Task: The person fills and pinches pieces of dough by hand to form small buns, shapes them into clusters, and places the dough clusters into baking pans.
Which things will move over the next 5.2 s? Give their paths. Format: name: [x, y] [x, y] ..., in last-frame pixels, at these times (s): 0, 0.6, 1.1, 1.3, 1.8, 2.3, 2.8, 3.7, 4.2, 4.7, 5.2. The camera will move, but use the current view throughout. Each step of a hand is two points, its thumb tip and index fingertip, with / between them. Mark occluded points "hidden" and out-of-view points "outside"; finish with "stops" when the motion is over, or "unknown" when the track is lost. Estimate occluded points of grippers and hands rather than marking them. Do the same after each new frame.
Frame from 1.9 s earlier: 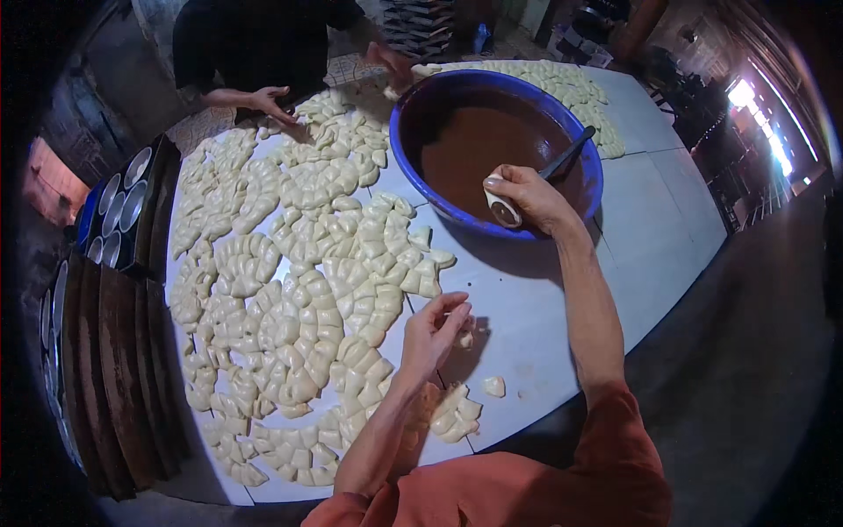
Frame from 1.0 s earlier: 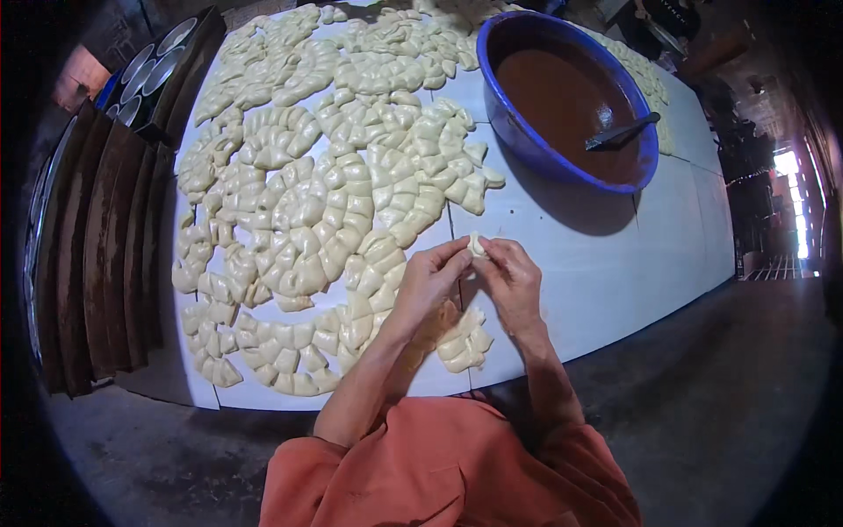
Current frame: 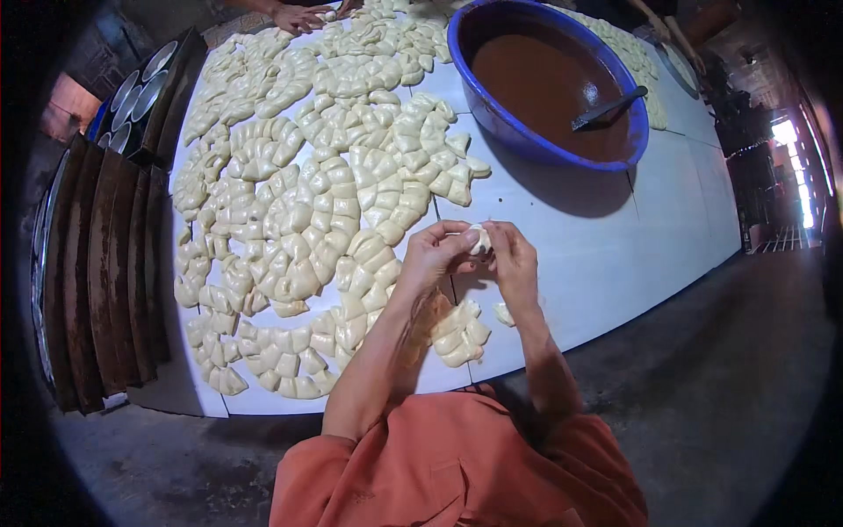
filled dough piece: [478, 240] [477, 251] [470, 254] [506, 220] [494, 235] [490, 236] [490, 236] [490, 236] hidden hidden hidden
filled dough piece: hidden hidden hidden hidden hidden [470, 335] [520, 320] [514, 289] [518, 248] [532, 138] [557, 132]
left hand: [472, 229]/[470, 225] [476, 237]/[477, 239] [465, 229]/[471, 245] [455, 216]/[468, 228] [386, 256]/[382, 247] [451, 318]/[454, 304] [491, 346]/[486, 317] [495, 283]/[493, 262] [540, 271]/[519, 213] [483, 238]/[484, 225] [496, 234]/[495, 224]
right hand: [480, 234]/[481, 227] [487, 231]/[483, 244] [479, 258]/[482, 236] [507, 222]/[509, 208] [499, 218]/[505, 211] [466, 343]/[480, 326] [515, 319]/[511, 296] [506, 285]/[513, 276] [546, 224]/[537, 217] [534, 130]/[532, 130] [557, 129]/[557, 130]

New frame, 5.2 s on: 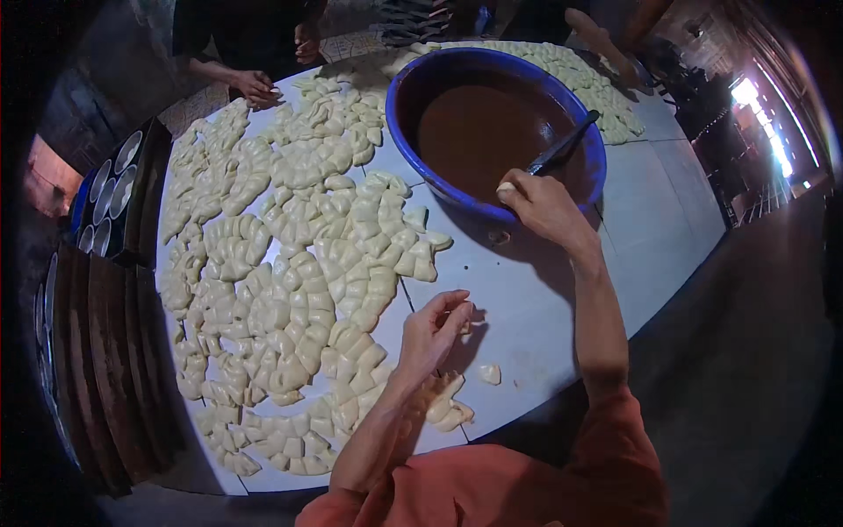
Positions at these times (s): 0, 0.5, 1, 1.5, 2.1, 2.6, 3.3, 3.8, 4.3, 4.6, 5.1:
filled dough piece: [507, 192] [498, 261] [454, 284] [451, 313] [457, 308] [461, 276] [450, 292] stops
filled dough piece: hidden hidden hidden hidden hidden hidden [449, 383] [452, 391] [479, 390] [463, 393] [498, 405]
left hand: [465, 304]/[464, 291] [477, 258]/[496, 255] [449, 285]/[450, 274] [450, 287]/[452, 282] [461, 307]/[461, 298] [422, 269]/[428, 274] [438, 317]/[432, 295] [427, 391]/[430, 374] [438, 393]/[434, 384] [437, 396]/[438, 379] [447, 398]/[451, 392]
right hand: [507, 188]/[509, 186] [520, 229]/[509, 224] [459, 297]/[460, 274] [453, 318]/[453, 299] [461, 284]/[469, 284] [466, 279]/[462, 268] [459, 379]/[462, 354] [456, 388]/[452, 381] [471, 395]/[474, 384] [462, 398]/[462, 384] [487, 395]/[482, 388]

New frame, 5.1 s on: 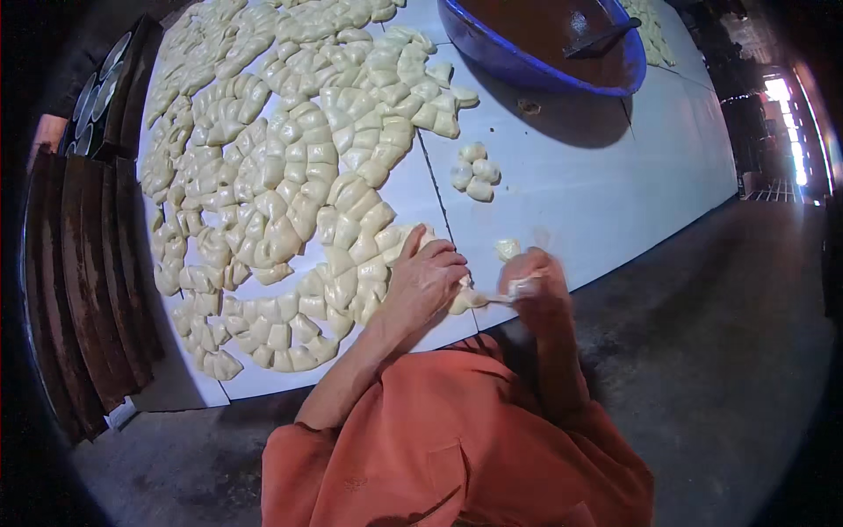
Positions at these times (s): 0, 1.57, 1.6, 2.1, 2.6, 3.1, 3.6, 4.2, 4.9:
filled dough piece: [522, 287] [534, 53] [530, 60] [570, 62] [500, 140] [479, 179] [477, 164] [470, 208] [481, 161]
left hand: [458, 279]/[463, 272] [485, 170]/[479, 145] [485, 172]/[480, 150] [521, 149]/[519, 140] [471, 130]/[481, 130] [486, 138]/[486, 142] [472, 155]/[476, 145] [464, 174]/[474, 191] [466, 152]/[457, 146]
right hand: [509, 275]/[503, 266] [537, 30]/[534, 35] [533, 42]/[530, 45] [564, 40]/[559, 46] [524, 143]/[525, 120] [482, 160]/[481, 154] [484, 165]/[489, 152] [474, 215]/[478, 200] [499, 161]/[500, 155]

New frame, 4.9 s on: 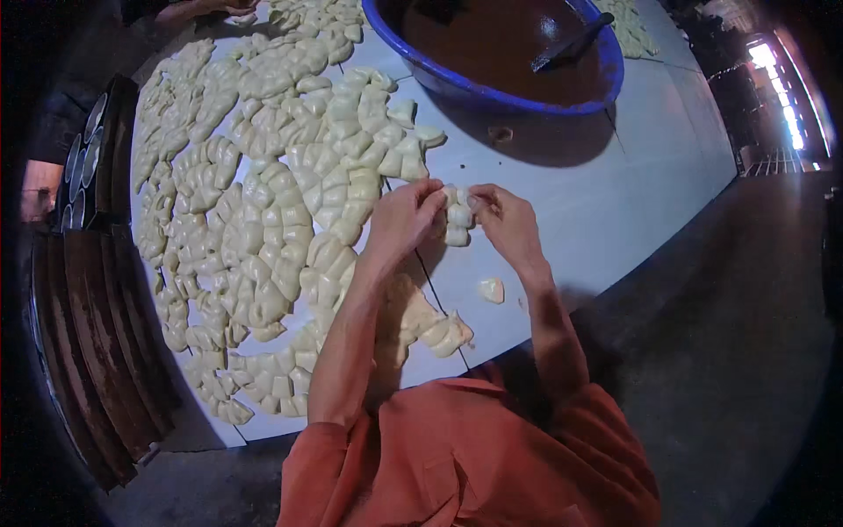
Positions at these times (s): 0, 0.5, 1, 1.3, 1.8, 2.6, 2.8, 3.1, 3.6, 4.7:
filled dough piece: [449, 337] [460, 341] [477, 335] [495, 350] [496, 289] [505, 226] [565, 75] [499, 92] [523, 77] [442, 233]
left hand: [440, 192]/[432, 184] [443, 334]/[446, 309] [457, 347]/[463, 312] [460, 343]/[466, 335] [504, 312]/[482, 259] [520, 244]/[468, 168] [478, 225]/[462, 186] [452, 233]/[449, 214] [474, 202]/[474, 185] [442, 196]/[446, 195]
right hand: [476, 196]/[477, 187] [464, 344]/[465, 322] [468, 336]/[469, 325] [483, 348]/[487, 339] [500, 282]/[487, 262] [524, 197]/[512, 183] [564, 68]/[556, 64] [494, 87]/[497, 85] [505, 55]/[500, 62] [448, 247]/[446, 224]

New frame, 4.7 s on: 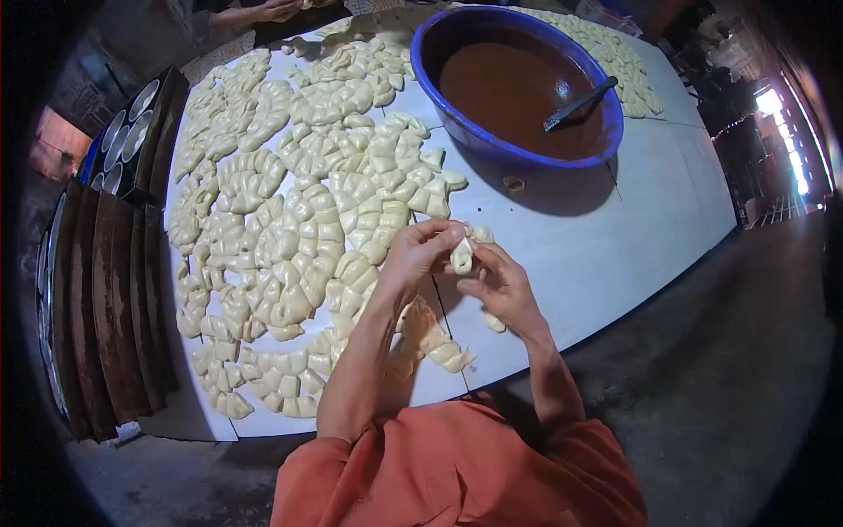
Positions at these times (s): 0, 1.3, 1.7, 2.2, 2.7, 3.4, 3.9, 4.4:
filled dough piece: [461, 256] [485, 260] hidden hidden hidden hidden hidden hidden
cluster of dough buns: hidden [470, 252] [472, 253] [479, 254] [179, 264] [57, 294] [43, 307] hidden
left hand: [462, 228]/[465, 229] [460, 281]/[449, 219] [455, 275]/[452, 220] [482, 274]/[474, 232] [183, 314]/[145, 246] [58, 314]/[58, 290] unknown
right hand: [463, 272]/[463, 253] [491, 251]/[505, 225] [490, 257]/[498, 237] [485, 251]/[483, 238] [182, 267]/[177, 237] [59, 269]/[63, 257] unknown

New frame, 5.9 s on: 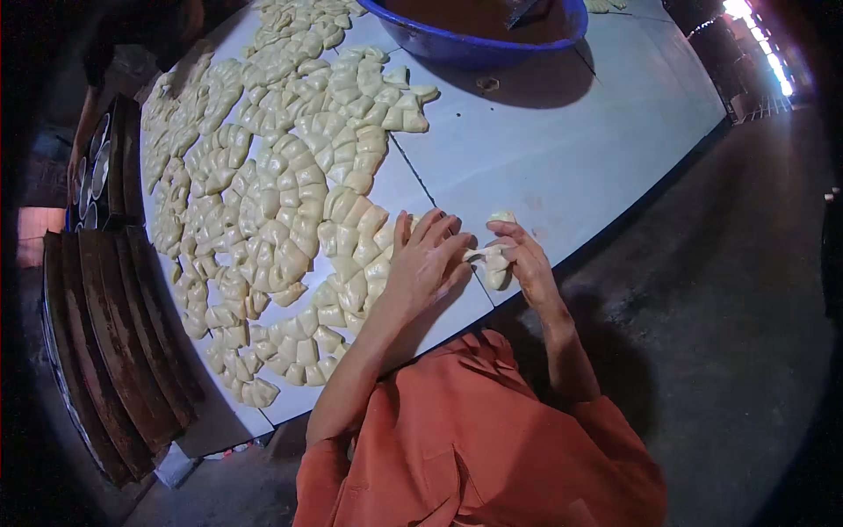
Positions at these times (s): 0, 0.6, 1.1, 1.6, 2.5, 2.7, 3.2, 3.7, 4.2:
filled dough piece: [495, 263] [531, 227] [468, 227] [468, 205] [476, 178] [485, 184] [481, 30] [475, 34] [461, 143]
left hand: [465, 260]/[467, 241] [503, 268]/[481, 206] [459, 230]/[454, 217] [441, 219]/[445, 188] [455, 171]/[431, 137] [519, 197]/[480, 123] [431, 160]/[422, 144] [446, 170]/[441, 158] [431, 137]/[449, 142]
right hand: [507, 243]/[494, 234] [552, 213]/[555, 205] [473, 222]/[465, 211] [452, 207]/[457, 203] [471, 186]/[476, 168] [484, 177]/[488, 159] [473, 14]/[476, 21] [469, 20]/[468, 27] [476, 114]/[469, 111]

